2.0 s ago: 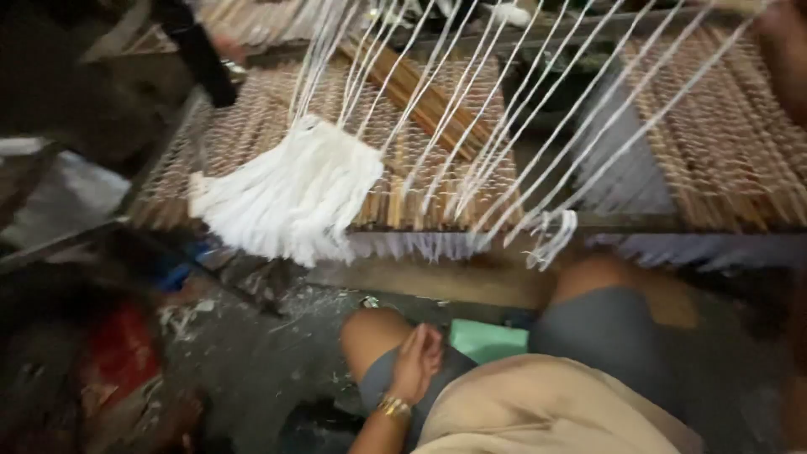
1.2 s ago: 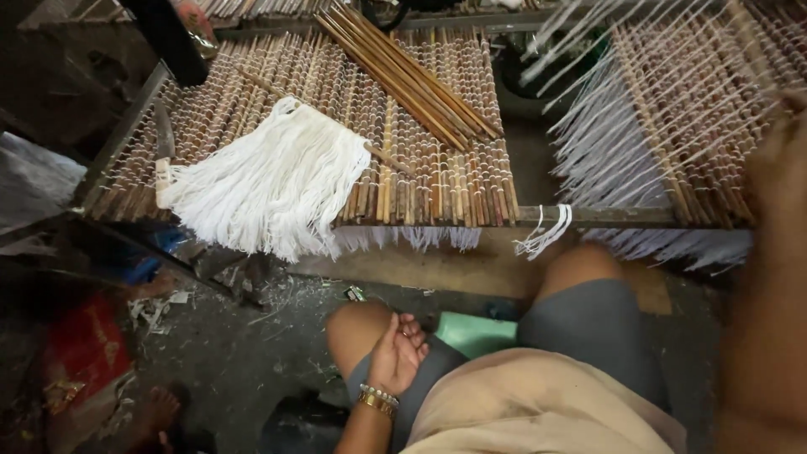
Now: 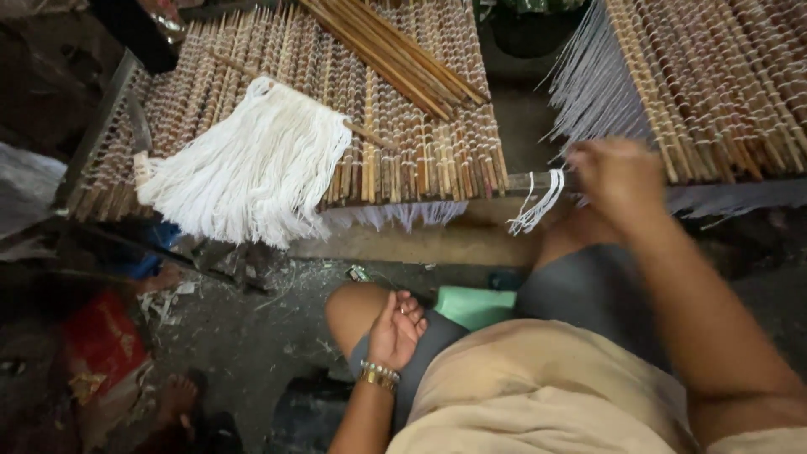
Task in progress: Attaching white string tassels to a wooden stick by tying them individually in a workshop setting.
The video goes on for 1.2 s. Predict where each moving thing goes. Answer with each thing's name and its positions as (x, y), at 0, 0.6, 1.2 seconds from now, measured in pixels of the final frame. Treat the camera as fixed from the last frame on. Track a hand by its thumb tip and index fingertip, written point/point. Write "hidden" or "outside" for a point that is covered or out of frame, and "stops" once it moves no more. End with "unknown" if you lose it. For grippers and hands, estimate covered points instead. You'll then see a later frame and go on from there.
small bunch of loose white strings: (541, 202) (547, 167) (483, 230)
left hand: (392, 293)/(405, 295) (453, 248)/(462, 237) (443, 247)/(446, 236)
right hand: (574, 156)/(577, 150) (551, 149)/(538, 134) (497, 215)/(481, 204)

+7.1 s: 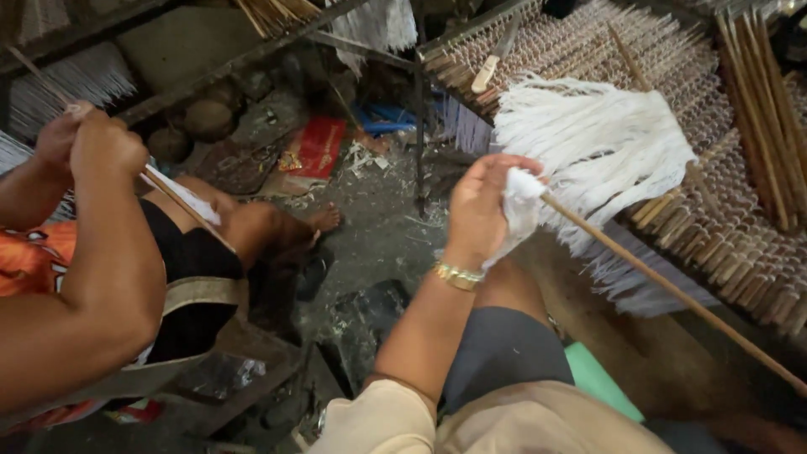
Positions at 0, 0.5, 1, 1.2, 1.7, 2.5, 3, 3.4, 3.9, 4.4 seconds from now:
long thin wooden stick: (681, 296) (650, 280) (663, 276) (669, 274) (660, 276) (664, 262) (664, 271) (661, 270) (667, 276) (670, 274)
bundle of looped white strings: (521, 208) (697, 356) (704, 332) (697, 324) (688, 328) (694, 323) (676, 330) (695, 322) (679, 334) (685, 327)
left hand: (513, 166)/(533, 166) (575, 218)/(596, 215) (692, 302)/(703, 295) (671, 292)/(674, 298) (660, 290)/(666, 282) (677, 303)/(680, 300) (652, 281)/(653, 262) (683, 312)/(674, 312) (654, 281)/(656, 278) (620, 260)/(618, 256)

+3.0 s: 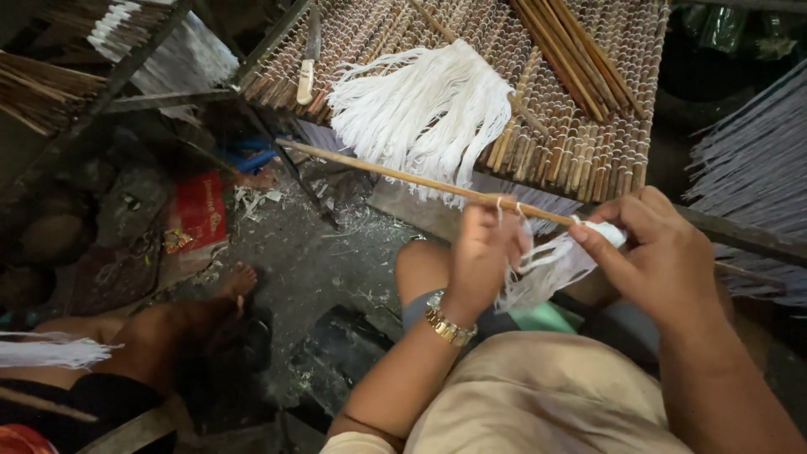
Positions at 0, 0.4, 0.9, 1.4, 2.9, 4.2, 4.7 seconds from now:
long thin wooden stick: (530, 211) (525, 214) (533, 216) (534, 213) (545, 172) hidden (535, 193)
bundle of looped white strings: (561, 260) (569, 248) (565, 262) (564, 256) (582, 233) hidden (567, 238)
left hand: (524, 225)/(519, 205) (558, 244)/(552, 245) (524, 226)/(525, 221) (491, 218)/(488, 214) (455, 173)/(469, 181) (389, 218)/(408, 227) (528, 185)/(554, 184)
right hand: (581, 229)/(591, 226) (602, 218)/(582, 223) (575, 235)/(586, 225) (627, 228)/(591, 211) (597, 182)/(601, 170) unknown

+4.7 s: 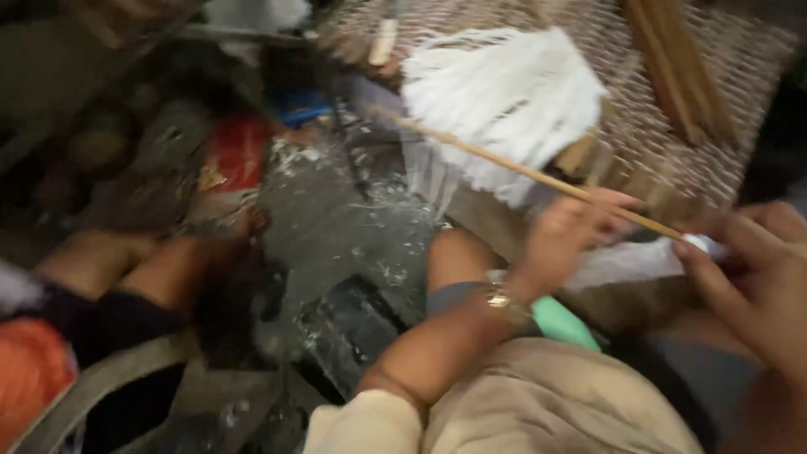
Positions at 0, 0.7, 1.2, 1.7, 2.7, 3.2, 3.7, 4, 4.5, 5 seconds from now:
long thin wooden stick: (612, 208) (603, 206) (585, 218) (588, 211) (579, 208) (615, 194) (678, 112) (606, 203) (581, 205) (581, 195)
bundle of looped white strings: (637, 261) (651, 271) (623, 279) (628, 266) (614, 279) (668, 255) (679, 298) (656, 256) (632, 277) (639, 265)
left hand: (605, 198)/(631, 202) (617, 235)/(632, 239) (616, 240)/(620, 235) (595, 227)/(604, 234) (549, 204)/(550, 232) (478, 160)/(484, 172) (498, 225)/(515, 245) (645, 211)/(665, 213) (633, 240)/(637, 241) (583, 207)/(580, 215)
right hand: (684, 247)/(678, 224) (673, 248)/(674, 233) (666, 242)/(656, 238) (662, 247)/(661, 240) (644, 245)/(630, 217) (706, 232)/(701, 219) (709, 235)/(697, 211) (688, 249)/(679, 222) (685, 240)/(685, 229) (670, 240)/(693, 239)

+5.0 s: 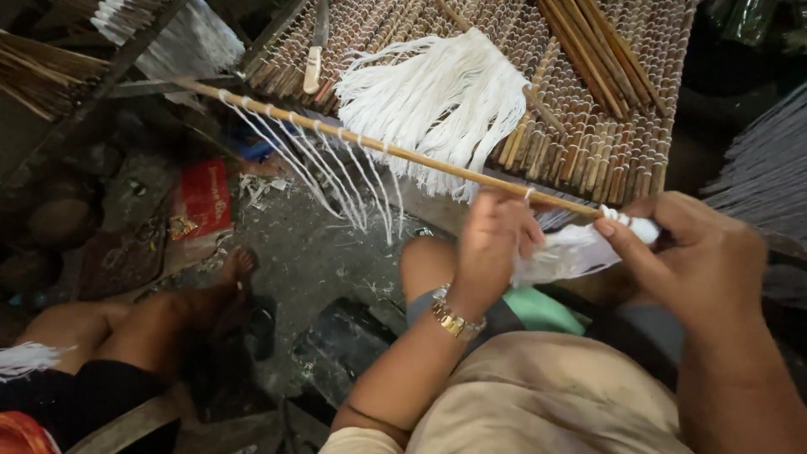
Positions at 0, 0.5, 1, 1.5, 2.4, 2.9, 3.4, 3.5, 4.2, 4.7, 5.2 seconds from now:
long thin wooden stick: (517, 190) (513, 193) (507, 191) (528, 187) (515, 179) (546, 171) (565, 166) (545, 185) (516, 197) (507, 192) (497, 195)
bundle of looped white strings: (583, 250) (579, 255) (586, 255) (586, 249) (575, 246) (600, 232) (615, 224) (593, 235) (582, 241) (572, 258) (572, 249)
left hand: (517, 204)/(519, 211) (527, 211)/(544, 215) (574, 236)/(573, 229) (520, 206)/(531, 201) (423, 174)/(434, 184) (436, 218)/(450, 246) (502, 185)/(520, 170) (488, 177)/(516, 166) (571, 240)/(560, 220) (541, 212)/(553, 213) (539, 215)/(562, 224)
right hand: (605, 221)/(627, 216) (600, 218)/(629, 220) (618, 220)/(613, 213) (645, 220)/(623, 211) (616, 211)/(619, 204) unknown

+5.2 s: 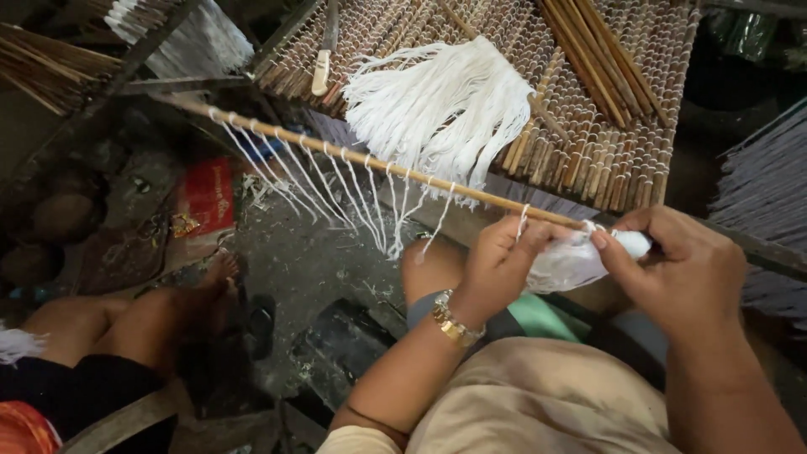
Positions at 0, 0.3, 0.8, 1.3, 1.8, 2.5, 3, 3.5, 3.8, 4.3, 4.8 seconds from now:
long thin wooden stick: (504, 203) (492, 195) (506, 199) (513, 196) (502, 205) (501, 180) (508, 186) (499, 188) (496, 185) (498, 185) (513, 189)
bundle of looped white strings: (577, 259) (581, 271) (593, 259) (588, 269) (588, 267) (600, 248) (588, 264) (593, 261) (580, 261) (577, 265) (584, 262)
left hand: (546, 224)/(569, 233) (579, 258)/(583, 246) (578, 240)/(580, 234) (535, 216)/(548, 220) (567, 227)/(567, 245) (594, 249)/(596, 237) (570, 232)/(577, 235) (581, 240)/(585, 238) (563, 226)/(562, 235) (555, 221)/(560, 225) (560, 228)/(566, 224)
right hand: (603, 228)/(622, 233) (599, 237)/(617, 231) (634, 221)/(619, 231) (603, 224)/(635, 230) (585, 229)/(627, 243) (638, 221)/(621, 226) (617, 232)/(621, 222) (615, 230)/(621, 222) (615, 229)/(614, 217) (616, 226)/(613, 210) (622, 227)/(617, 211)

